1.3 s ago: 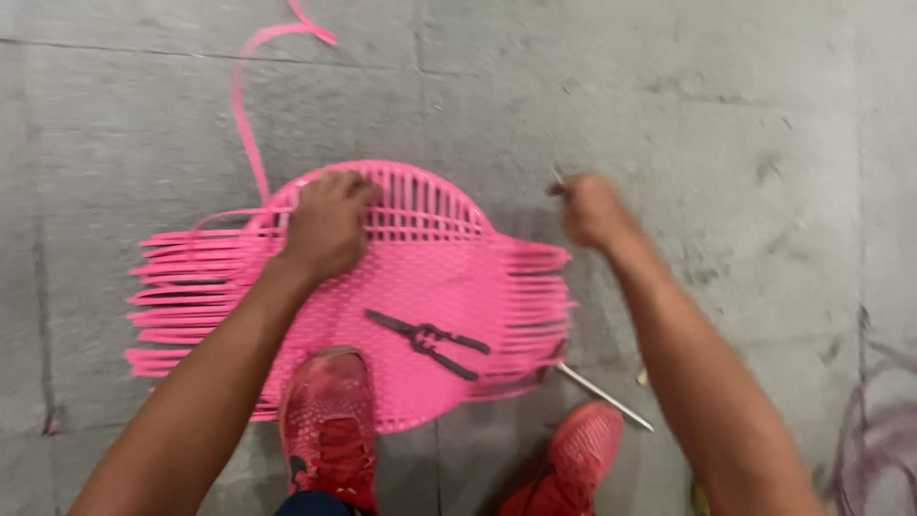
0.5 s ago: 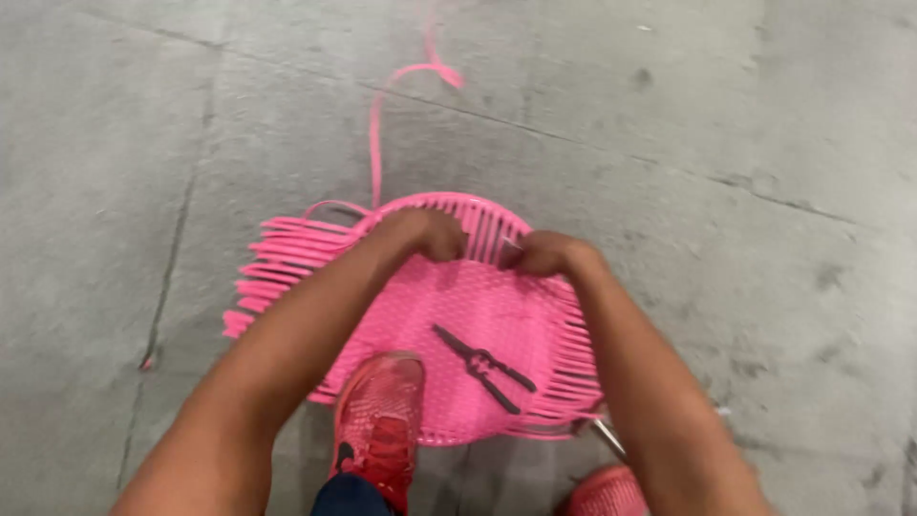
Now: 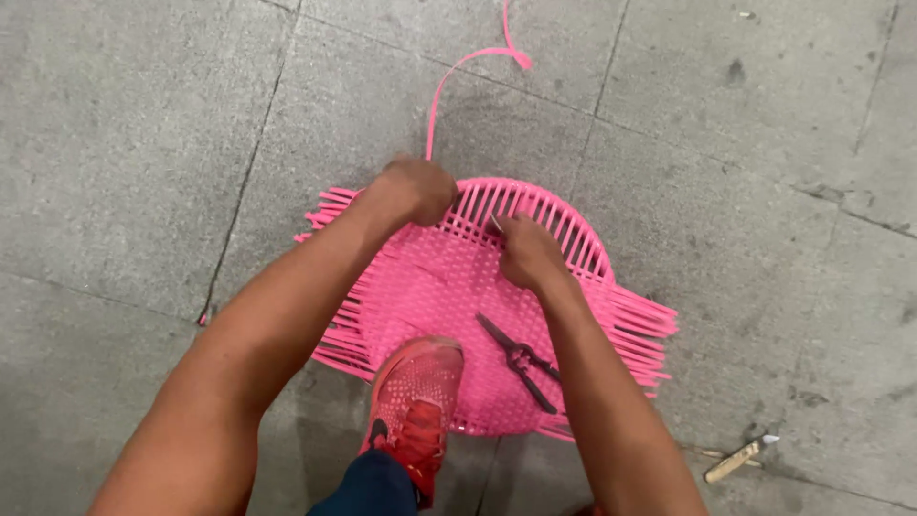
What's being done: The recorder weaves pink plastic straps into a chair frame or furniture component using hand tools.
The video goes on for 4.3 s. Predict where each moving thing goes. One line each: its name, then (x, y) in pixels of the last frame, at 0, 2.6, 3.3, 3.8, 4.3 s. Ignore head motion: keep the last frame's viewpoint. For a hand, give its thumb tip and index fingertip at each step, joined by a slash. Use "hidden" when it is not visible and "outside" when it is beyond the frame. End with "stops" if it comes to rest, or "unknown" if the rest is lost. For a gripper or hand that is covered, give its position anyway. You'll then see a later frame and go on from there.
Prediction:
round pink woven chair frame: (480, 305) (529, 239) (511, 283) outside outside
black snips: (519, 355) outside outside outside outside
left hand: (432, 210)/(441, 210) (487, 335)/(480, 328) (477, 376)/(473, 342) outside outside
right hand: (512, 248)/(491, 230) outside outside outside outside

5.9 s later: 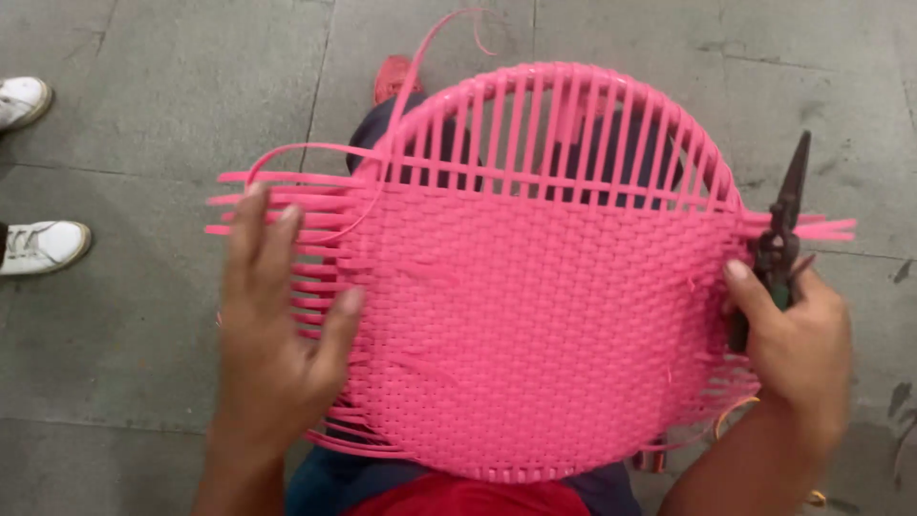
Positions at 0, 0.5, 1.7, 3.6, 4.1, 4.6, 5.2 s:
round pink woven chair frame: (542, 275) (550, 276) (472, 242) (472, 242) (472, 242) (472, 242) (494, 282)
black snips: (775, 251) (787, 248) (441, 353) hidden (415, 424) stops
blue-handled metal weaving tool: (802, 267) hidden (483, 345) hidden (718, 356) (592, 256) (436, 132)
long pink plastic strap: (408, 79) (120, 137) (107, 75) (150, 237) hidden hidden (308, 22)
left hand: (349, 293)/(292, 213) (55, 232)/(72, 254) (236, 159)/(230, 161) (138, 342)/(147, 300) unknown
right hand: (733, 274)/(740, 290) (757, 265)/(761, 263) (444, 379)/(413, 378) (564, 391)/(538, 354) (682, 356)/(645, 304) (634, 359)/(602, 323) (455, 141)/(440, 145)

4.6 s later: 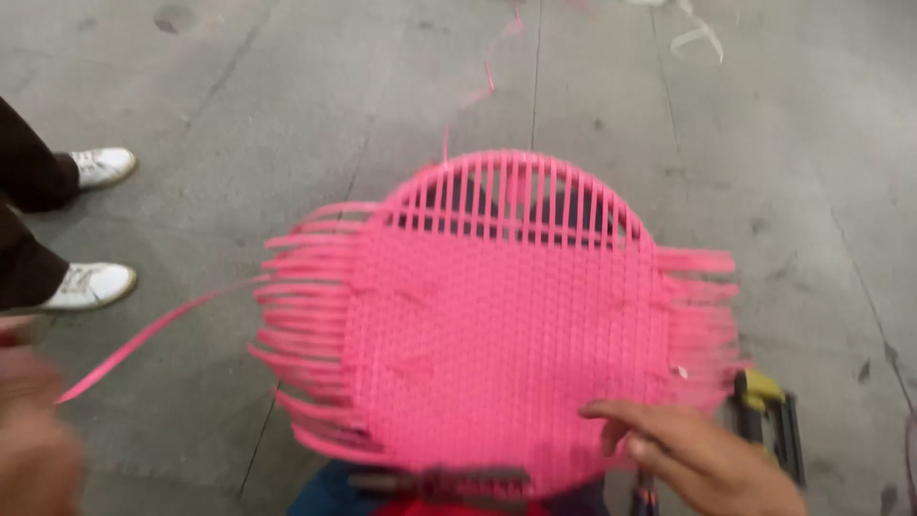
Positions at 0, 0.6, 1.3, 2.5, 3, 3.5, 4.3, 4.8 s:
round pink woven chair frame: (506, 324) (521, 346) (509, 340) (513, 344) (534, 337) (526, 336) stops
blue-handled metal weaving tool: (594, 340) (472, 230) (402, 244) (439, 234) (405, 267) (447, 313) (428, 241) (454, 229)
long pink plastic strap: hidden (389, 149) (377, 161) (417, 125) (423, 163) (411, 151) (382, 155) (400, 155)
right hand: (631, 441)/(601, 406) (487, 238)/(473, 241) (424, 238)/(431, 235) (422, 264)/(466, 253) (416, 257)/(422, 245) (463, 320)/(481, 306) (446, 241)/(463, 248) (473, 230)/(490, 235)

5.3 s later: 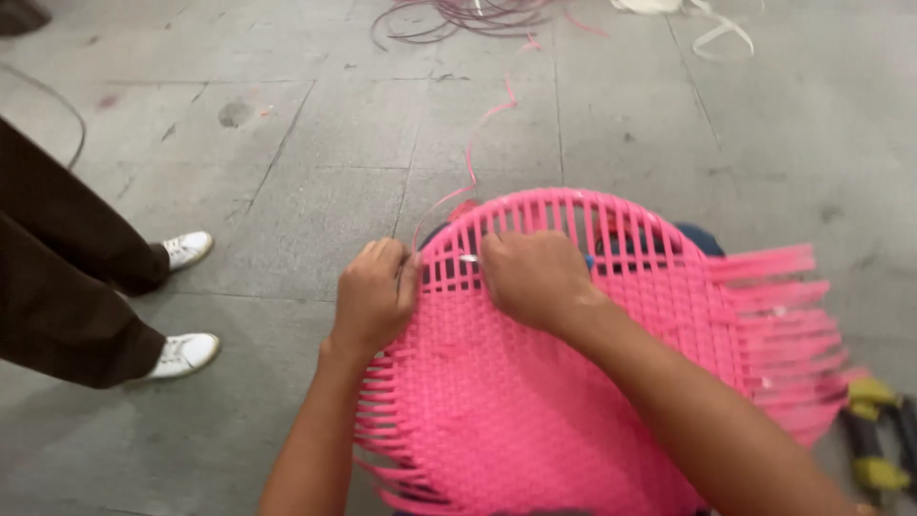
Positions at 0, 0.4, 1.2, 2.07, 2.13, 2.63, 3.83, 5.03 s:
round pink woven chair frame: (566, 358) (555, 352) (528, 341) (573, 392) (575, 392) (533, 401) (528, 396) (540, 397)
blue-handled metal weaving tool: (476, 259) (481, 253) (483, 240) (525, 294) (564, 305) hidden (527, 292) (569, 292)
long pink plastic strap: (456, 193) (473, 190) (421, 209) (433, 217) (433, 219) (702, 318) (461, 287) (496, 281)
left hand: (419, 257)/(407, 267) (435, 247)/(420, 252) (392, 243)/(382, 249) (458, 292)/(442, 297) (457, 293)/(444, 295) (551, 321)/(565, 308) (437, 277)/(426, 284) (442, 283)/(438, 287)
right hand: (491, 264)/(503, 268) (487, 255)/(507, 260) (503, 246)/(513, 252) (533, 287)/(551, 287) (591, 291)/(602, 291) (811, 333)/(817, 313) (537, 290)/(562, 302) (580, 293)/(607, 300)

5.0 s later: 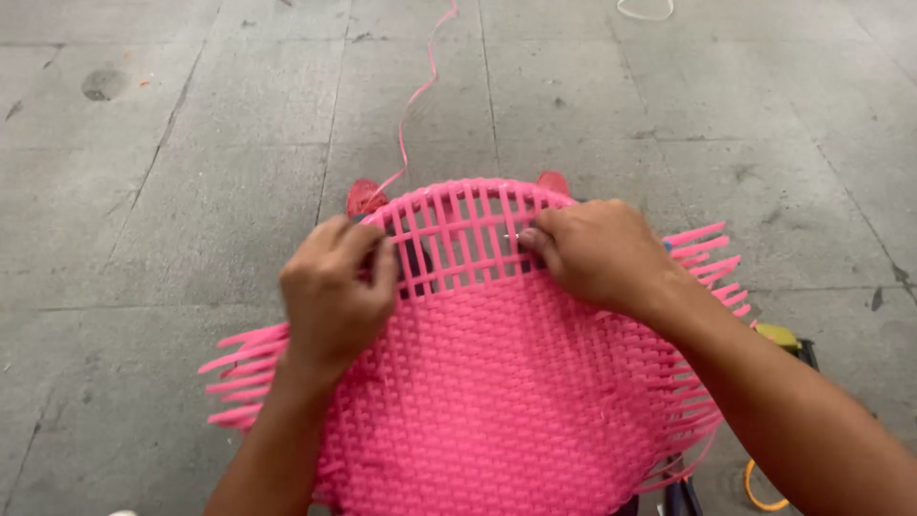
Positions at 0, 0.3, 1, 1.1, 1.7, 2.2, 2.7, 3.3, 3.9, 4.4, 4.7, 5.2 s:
round pink woven chair frame: (494, 358) (496, 359) (448, 365) (448, 365) (441, 366) (435, 370) (418, 367) (426, 356) (412, 355) (412, 358) (413, 352) (414, 351)
blue-handled metal weaving tool: (516, 236) (527, 226) (750, 248) (806, 254) (544, 234) (546, 243) (555, 239) (696, 234) (606, 215) (598, 222) (594, 225) (598, 218)
long pink plastic strap: (437, 229) (454, 228) (599, 231) (618, 250) (511, 225) (508, 231) (525, 230) (604, 234) (575, 215) (557, 221) (555, 228) (563, 231)
left hand: (374, 234)/(369, 240) (406, 247)/(397, 248) (481, 259)/(482, 233) (547, 272)/(563, 245) (475, 216)/(465, 234) (489, 215)/(468, 218) (513, 226)/(488, 227) (516, 236)/(511, 234) (554, 218)/(532, 238) (533, 210)/(516, 225) (537, 218)/(521, 228) (539, 241)/(532, 250)
right hand: (529, 238)/(555, 243) (526, 224)/(543, 210) (677, 205)/(697, 195) (674, 219)/(690, 216) (558, 232)/(581, 241) (553, 244)/(583, 254) (561, 242)/(580, 247) (672, 241)/(698, 244) (634, 215)/(627, 212) (580, 227)/(597, 223) (605, 224)/(609, 219) (572, 233)/(584, 216)

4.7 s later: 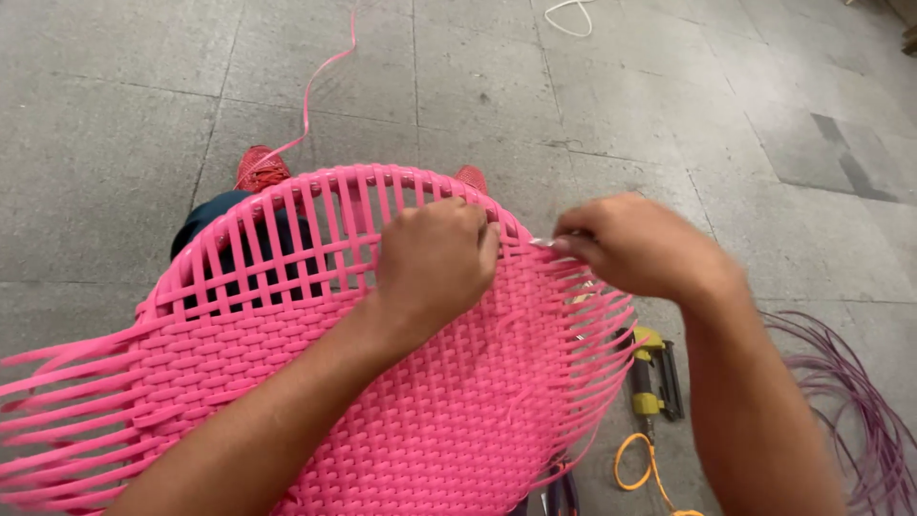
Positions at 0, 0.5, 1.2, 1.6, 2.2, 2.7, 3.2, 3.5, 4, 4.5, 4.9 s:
round pink woven chair frame: (351, 358) (351, 356) (349, 363) (372, 356) (372, 356) (401, 370) (357, 367) (380, 362) (420, 374) (446, 365) (449, 376)
blue-handled metal weaving tool: (547, 242) (551, 235) (631, 206) (681, 261) (635, 242) (667, 249) (625, 241) (635, 243) (684, 232) (389, 244) (394, 271)
long pink plastic strap: (513, 241) (518, 244) (560, 225) (502, 232) (590, 257) (576, 262) (572, 266) (591, 263) (353, 116) stops
left hand: (497, 228)/(478, 236) (495, 252)/(486, 260) (511, 266)/(503, 239) (482, 485)/(487, 457) outside/(331, 510) (294, 347)/(283, 293) (189, 335)/(158, 310) (211, 318)/(172, 297) (167, 287)/(178, 242) (311, 260)/(346, 245) (320, 280)/(349, 273)
right hand: (559, 242)/(561, 237) (526, 247)/(537, 232) (607, 203)/(617, 188) (659, 255)/(656, 238) (618, 260)/(630, 255) (641, 255)/(627, 249) (603, 267)/(609, 261) (615, 256)/(631, 257) (667, 241)/(662, 223) (430, 249)/(391, 236) (428, 280)/(385, 266)

